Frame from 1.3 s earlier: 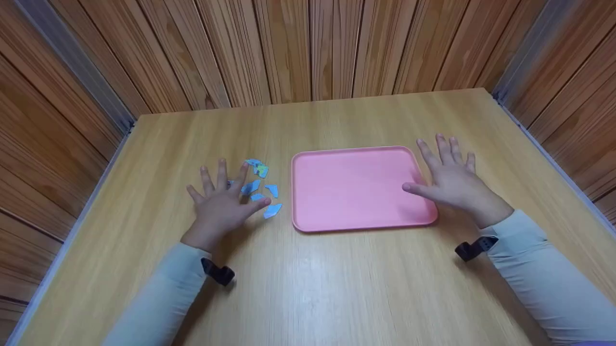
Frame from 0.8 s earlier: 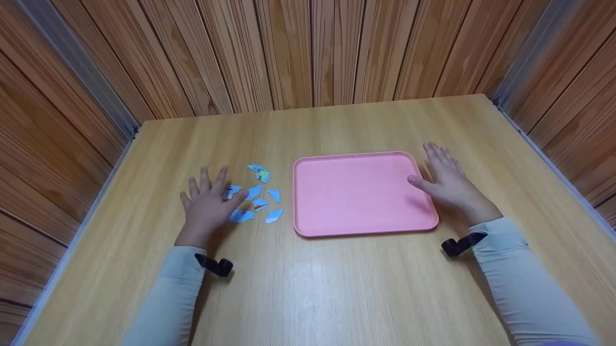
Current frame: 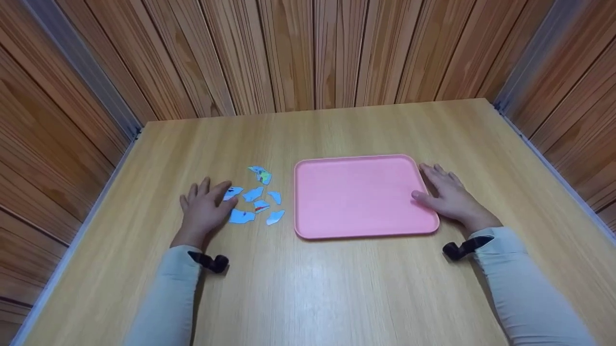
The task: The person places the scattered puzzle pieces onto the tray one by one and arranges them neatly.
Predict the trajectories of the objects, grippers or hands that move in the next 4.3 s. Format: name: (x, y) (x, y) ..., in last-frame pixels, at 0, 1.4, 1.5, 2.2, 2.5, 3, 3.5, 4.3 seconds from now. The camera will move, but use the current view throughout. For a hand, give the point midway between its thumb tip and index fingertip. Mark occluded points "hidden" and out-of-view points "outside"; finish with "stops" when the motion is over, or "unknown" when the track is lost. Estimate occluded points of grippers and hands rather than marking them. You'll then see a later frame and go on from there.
blue puzzle piece with dark spot and white patch: (232, 193) (234, 191) (235, 190) (265, 175) (281, 172) (302, 169) (311, 171) (309, 171)
left hand: (236, 191) (238, 194) (239, 193) (268, 177) (285, 174) (307, 172) (316, 172) (315, 171)

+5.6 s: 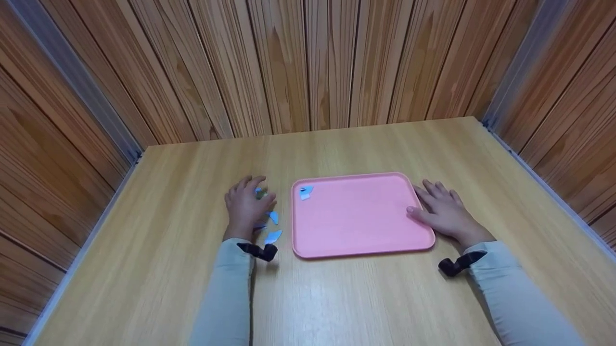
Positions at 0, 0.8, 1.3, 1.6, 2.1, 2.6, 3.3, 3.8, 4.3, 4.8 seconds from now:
plain blue puzzle piece: (251, 215) (251, 215) (251, 215) (251, 213) (251, 213) (255, 208) (283, 198) (307, 195) (321, 195) (325, 193)
left hand: (274, 186) (253, 205) (255, 216) (255, 215) (253, 215) (257, 211) (286, 199) (311, 197) (324, 199) (326, 196)

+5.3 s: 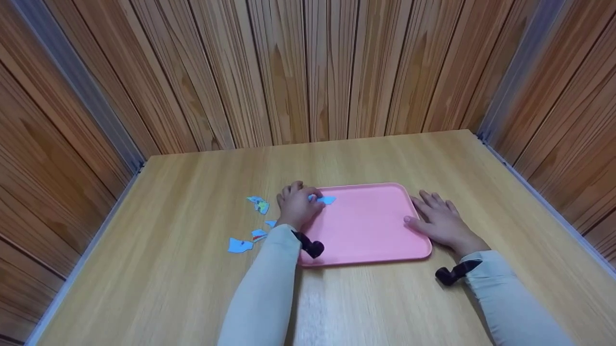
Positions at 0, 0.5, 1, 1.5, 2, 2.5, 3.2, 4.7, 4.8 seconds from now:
large blue puzzle piece with dark dot: (240, 246) (240, 246) (240, 246) (240, 246) (240, 246) (240, 246) (239, 248) (252, 233) (259, 231)
left hand: (328, 202) (325, 197) (295, 194) (262, 217) (251, 234) (243, 248) (245, 250) (260, 232) (266, 229)

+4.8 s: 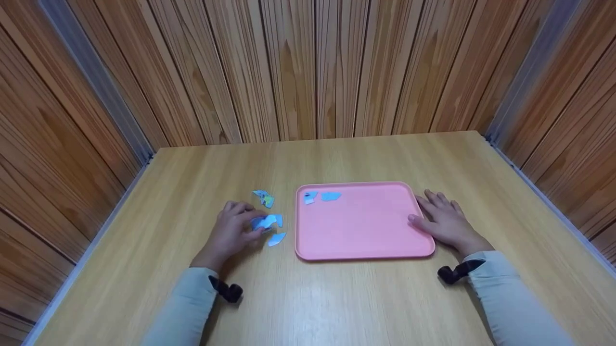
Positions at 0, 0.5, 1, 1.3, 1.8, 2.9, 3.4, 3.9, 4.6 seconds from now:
large blue puzzle piece with dark dot: (265, 222) (292, 209) (319, 204) (334, 202) (352, 208) (358, 199) stops
left hand: (271, 222) (299, 210) (326, 206) (341, 205) (359, 210) (364, 201) (367, 200) (345, 194) (275, 211)

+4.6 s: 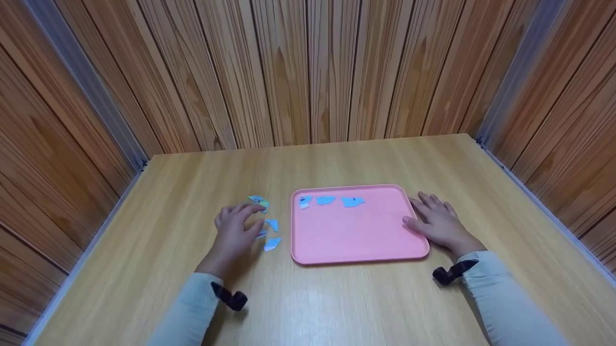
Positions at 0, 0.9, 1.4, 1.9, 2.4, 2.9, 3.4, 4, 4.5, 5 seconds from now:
blue puzzle piece with red stripe: (262, 234) (260, 232) (260, 232) (261, 230) (268, 226) (298, 219) (328, 209) (347, 207) (366, 206) (374, 205)
left hand: (270, 216) (262, 233) (262, 234) (263, 233) (270, 229) (302, 220) (329, 211) (349, 209) (369, 208) (376, 207)

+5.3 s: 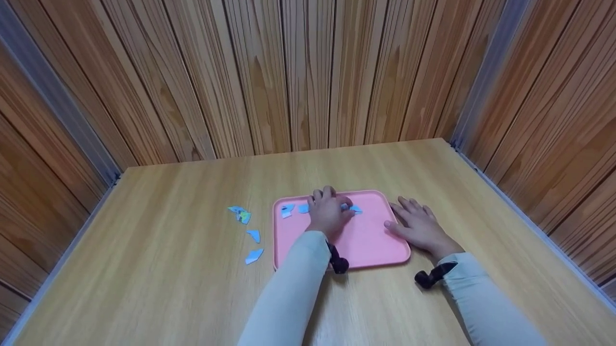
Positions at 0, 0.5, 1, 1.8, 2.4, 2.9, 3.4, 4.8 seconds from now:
left hand: (358, 211) (344, 208) (332, 209) (359, 209) (352, 202) (309, 203) (254, 225) (261, 231)

